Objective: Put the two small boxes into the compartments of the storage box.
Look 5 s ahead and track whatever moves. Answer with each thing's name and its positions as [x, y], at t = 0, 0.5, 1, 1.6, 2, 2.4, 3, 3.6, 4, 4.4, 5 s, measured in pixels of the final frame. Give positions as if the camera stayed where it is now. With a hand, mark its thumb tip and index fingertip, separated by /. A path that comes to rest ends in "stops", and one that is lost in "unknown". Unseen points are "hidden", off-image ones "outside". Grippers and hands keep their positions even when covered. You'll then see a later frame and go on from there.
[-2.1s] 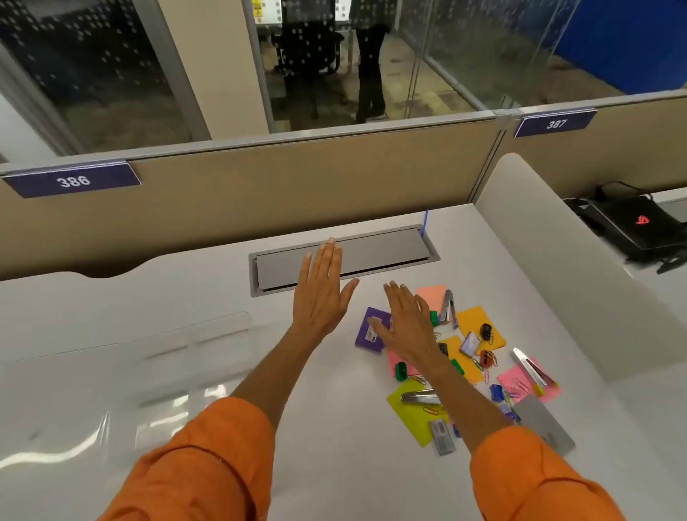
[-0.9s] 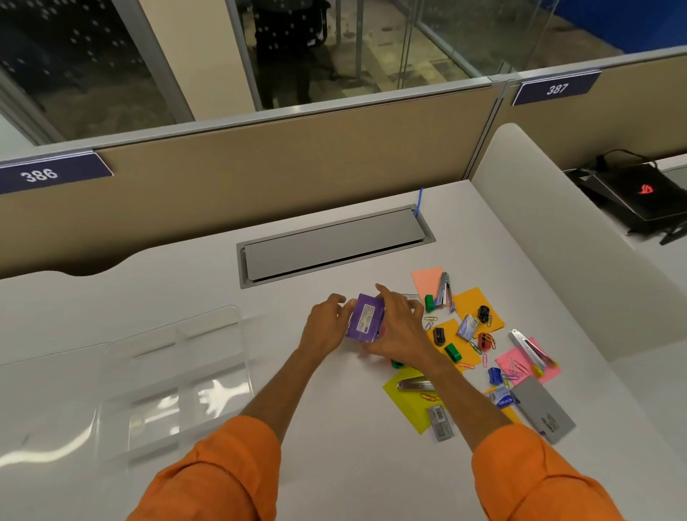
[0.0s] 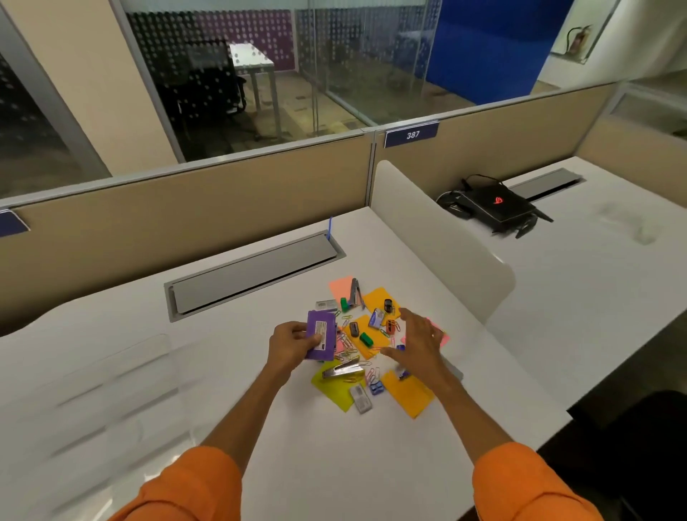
small purple box: [321, 335] [345, 348] [351, 350] [314, 351] [219, 377] [116, 424] [20, 497] hidden hidden hidden hidden
small gray box: [452, 371] [435, 365] [436, 368] [360, 334] [260, 354] [161, 390] [81, 460] [81, 507] [71, 517] [71, 520] [76, 514]
left hand: [322, 335]/[309, 329] [344, 347]/[331, 339] [350, 351]/[335, 338] [311, 354]/[294, 341] [218, 379]/[200, 368] [121, 421]/[112, 414] [46, 487]/[43, 470] [1, 509]/outside outside outside [32, 460]/[14, 431]
right hand: [384, 352]/[406, 314] [435, 387]/[457, 360] [446, 378]/[457, 373] [371, 344]/[367, 344] [265, 362]/[266, 362] [161, 397]/[166, 395] [73, 467]/[74, 450] [79, 487]/[77, 477] [76, 493]/[82, 491] [76, 495]/[79, 489] [107, 423]/[123, 384]

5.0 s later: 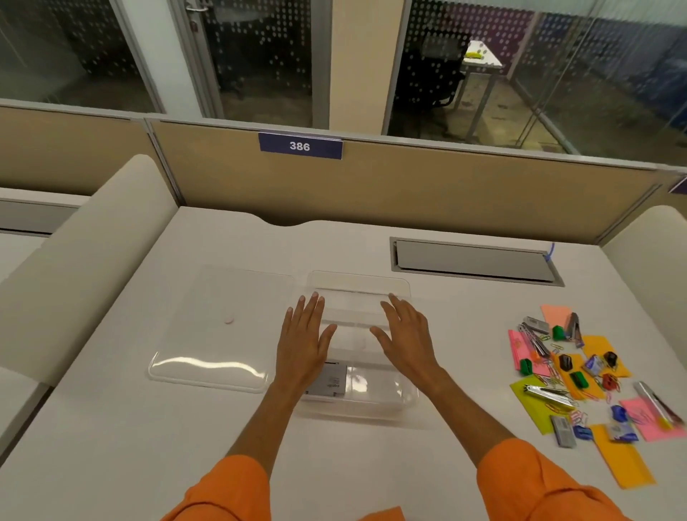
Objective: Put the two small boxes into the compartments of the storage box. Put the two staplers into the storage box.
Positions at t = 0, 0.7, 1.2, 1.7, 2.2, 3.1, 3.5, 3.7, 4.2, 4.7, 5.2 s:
silver and yellow stapler: [550, 396] [550, 396] [550, 396] [550, 396] [549, 385] [514, 356] [446, 354] [401, 363] [390, 375] [376, 373] [376, 373]
silver and yellow stapler: [658, 405] [658, 405] [658, 405] [658, 405] [655, 402] [615, 366] [511, 354] [468, 356] [436, 361] [411, 372] [373, 387]
left hand: [333, 325]/[322, 298] [468, 340]/[451, 310] [543, 393]/[539, 374] [539, 407]/[541, 398] [542, 393]/[547, 384] [508, 362]/[514, 355] [440, 360]/[444, 356] [392, 373]/[395, 366] [368, 389]/[376, 378] [367, 362]/[375, 348] [343, 352]/[343, 336]
right hand: [377, 327]/[388, 304] [509, 354]/[522, 333] [616, 407]/[632, 388] [626, 416]/[638, 399] [660, 420]/[676, 413] [628, 383]/[642, 380] [526, 365]/[530, 362] [479, 368]/[486, 362] [445, 373]/[451, 367] [416, 378]/[421, 373] [380, 389]/[383, 379]

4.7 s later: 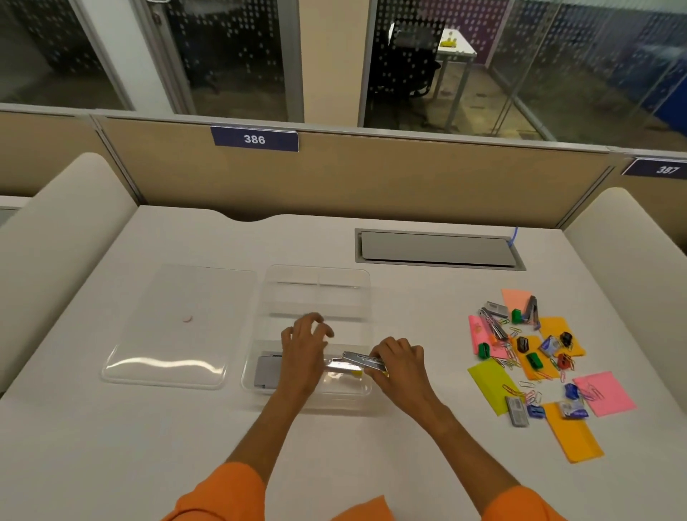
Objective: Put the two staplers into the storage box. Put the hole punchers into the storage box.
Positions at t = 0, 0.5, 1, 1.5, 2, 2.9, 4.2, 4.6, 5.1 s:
silver and yellow stapler: [365, 361] [329, 378] [335, 382] stops
silver and orange stapler: [494, 324] [494, 324] [494, 324] [494, 324] [494, 324] [494, 324] [501, 334] [504, 331] [510, 314]
silver and blue stapler: [531, 310] [531, 310] [531, 310] [531, 310] [531, 310] [531, 313] [554, 322] [558, 320] [560, 319]
left hand: [321, 353]/[328, 339] [295, 345]/[295, 329] [326, 335]/[318, 312] [415, 335]/[411, 308] [472, 347]/[479, 320] [480, 339]/[483, 315] [490, 342]/[503, 330] [494, 329]/[506, 323] [511, 321]/[517, 305]
right hand: [368, 366]/[373, 361] [334, 379]/[338, 369] [355, 353]/[364, 318] [460, 352]/[473, 323] [553, 368]/[568, 349] [559, 326]/[536, 299] [572, 327]/[561, 317] [571, 327]/[565, 314] [571, 325]/[571, 314]

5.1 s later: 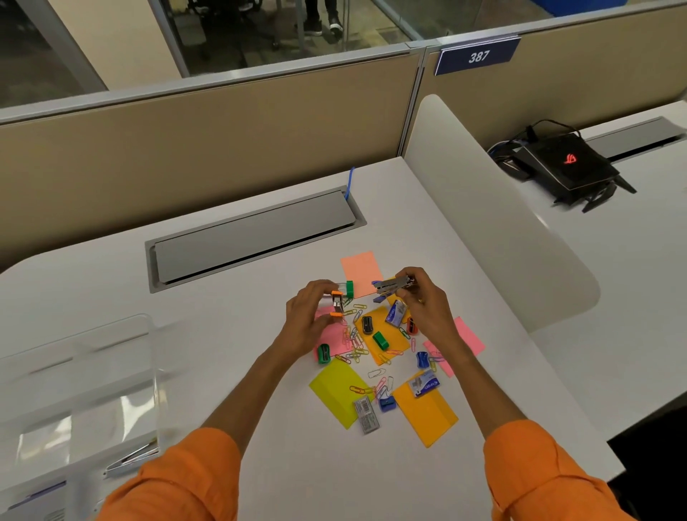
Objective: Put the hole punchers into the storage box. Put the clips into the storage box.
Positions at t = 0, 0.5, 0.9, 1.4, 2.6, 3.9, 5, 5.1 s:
silver and orange stapler: [334, 304] [318, 303] [295, 318] [236, 358] [124, 463] stops
silver and blue stapler: [393, 286] [385, 294] [364, 305] [313, 338] [169, 451] [122, 498] stops
left hand: [336, 315]/[339, 291] [319, 316]/[319, 297] [298, 331]/[298, 311] [234, 378]/[231, 362] [100, 474]/[78, 456] [79, 450]/[72, 403] [320, 378]/[316, 337] [322, 375]/[319, 335]
right hand: [403, 291]/[400, 278] [394, 302]/[395, 289] [370, 319]/[370, 297] [301, 361]/[305, 338] [150, 482]/[138, 462] [159, 425]/[170, 381] [385, 367]/[392, 343] [385, 365]/[393, 341]

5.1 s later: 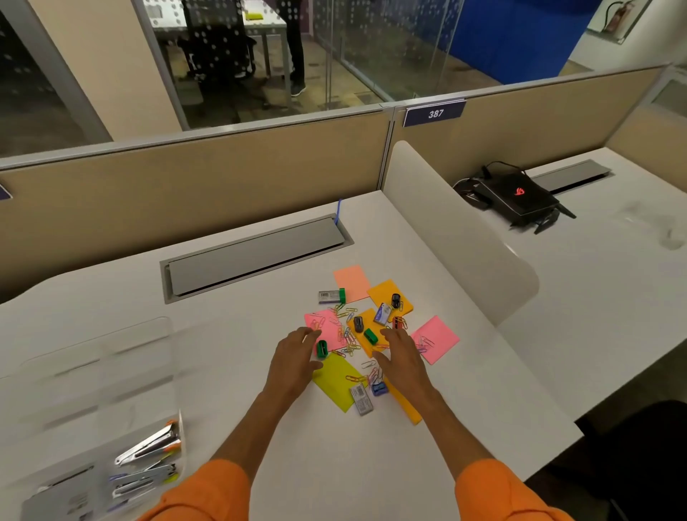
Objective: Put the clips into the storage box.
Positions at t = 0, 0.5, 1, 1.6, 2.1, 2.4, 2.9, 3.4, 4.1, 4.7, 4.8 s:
green pencil sharpener: [322, 348] [323, 348] [309, 334] [294, 332] [293, 333] [298, 339] [309, 335] stops
green pencil sharpener: [371, 336] [372, 336] [372, 320] hidden hidden hidden hidden hidden hidden hidden hidden
black pencil sharpener: [359, 323] [359, 323] [359, 323] [359, 323] [357, 320] [327, 321] [315, 333] [310, 346] [301, 339] [320, 334] [317, 333]
left hand: [322, 365]/[317, 331] [326, 360]/[321, 339] [311, 343]/[312, 325] [299, 343]/[295, 323] [283, 325]/[294, 322] [289, 321]/[309, 323] [299, 318]/[324, 320] [308, 326]/[319, 326] [297, 317]/[317, 320] [299, 311]/[324, 316] [301, 311]/[323, 316]
right hand: [375, 353]/[381, 334] [367, 341]/[375, 333] [380, 325]/[369, 314] [359, 318]/[367, 320] [348, 319]/[357, 326] [318, 321]/[332, 322] [302, 337]/[319, 328] [347, 309]/[358, 292] [341, 304]/[344, 289] [309, 345]/[305, 321] [309, 348]/[307, 319]

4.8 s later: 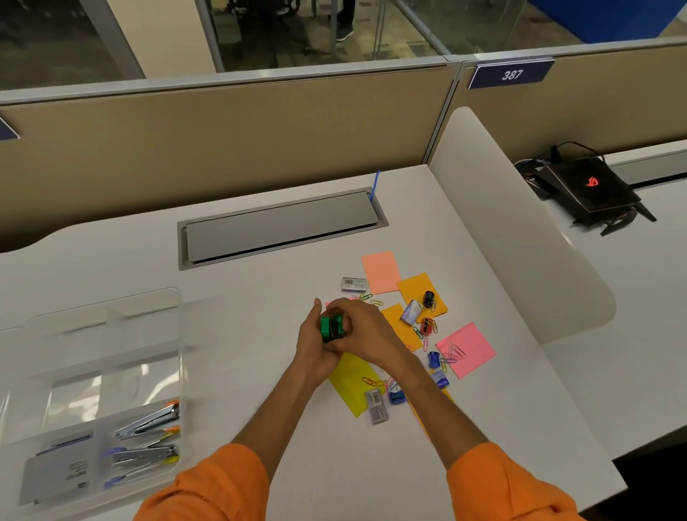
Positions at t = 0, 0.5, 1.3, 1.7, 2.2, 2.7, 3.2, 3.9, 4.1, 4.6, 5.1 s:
green pencil sharpener: [325, 328] [324, 329] [335, 331] [335, 329] [343, 330] [341, 333] [337, 337] [332, 339] [332, 340] [335, 339] hidden
green pencil sharpener: hidden [342, 326] [352, 329] [352, 326] [361, 327] [361, 330] [357, 328] [350, 332] [350, 333] [353, 332] hidden
green pencil sharpener: [364, 301] [359, 315] [360, 324] [361, 322] [370, 323] [369, 330] [365, 326] [358, 329] [358, 328] [360, 329] hidden
black pencil sharpener: [336, 327] [333, 330] [343, 333] [344, 329] [352, 331] [349, 333] [346, 335] [340, 336] [340, 338] [343, 337] hidden
black pencil sharpener: [429, 299] [429, 299] [429, 299] [430, 299] [411, 304] [352, 336] [351, 342] [344, 345] [344, 346] [347, 345] hidden
blue pencil sharpener: [434, 360] [434, 360] [434, 360] [434, 360] [434, 360] [434, 360] [434, 360] [434, 360] [436, 360] [419, 342] [336, 356]
left hand: [321, 302]/[344, 309] [328, 305]/[350, 311] [342, 308]/[365, 313] [341, 305]/[364, 311] [347, 304]/[374, 313] [342, 309]/[366, 312] [342, 311]/[370, 316] [337, 316]/[365, 318] [337, 317]/[364, 318] [337, 316]/[366, 317] [330, 319]/[360, 322]
right hand: [325, 347]/[326, 313] [358, 329]/[351, 305] [436, 316]/[444, 295] [427, 310]/[429, 293] [411, 318]/[415, 294] [354, 352]/[349, 322] [374, 341]/[376, 314] [435, 370]/[440, 348] [430, 367]/[438, 348] [410, 347]/[420, 336] [329, 365]/[332, 341]

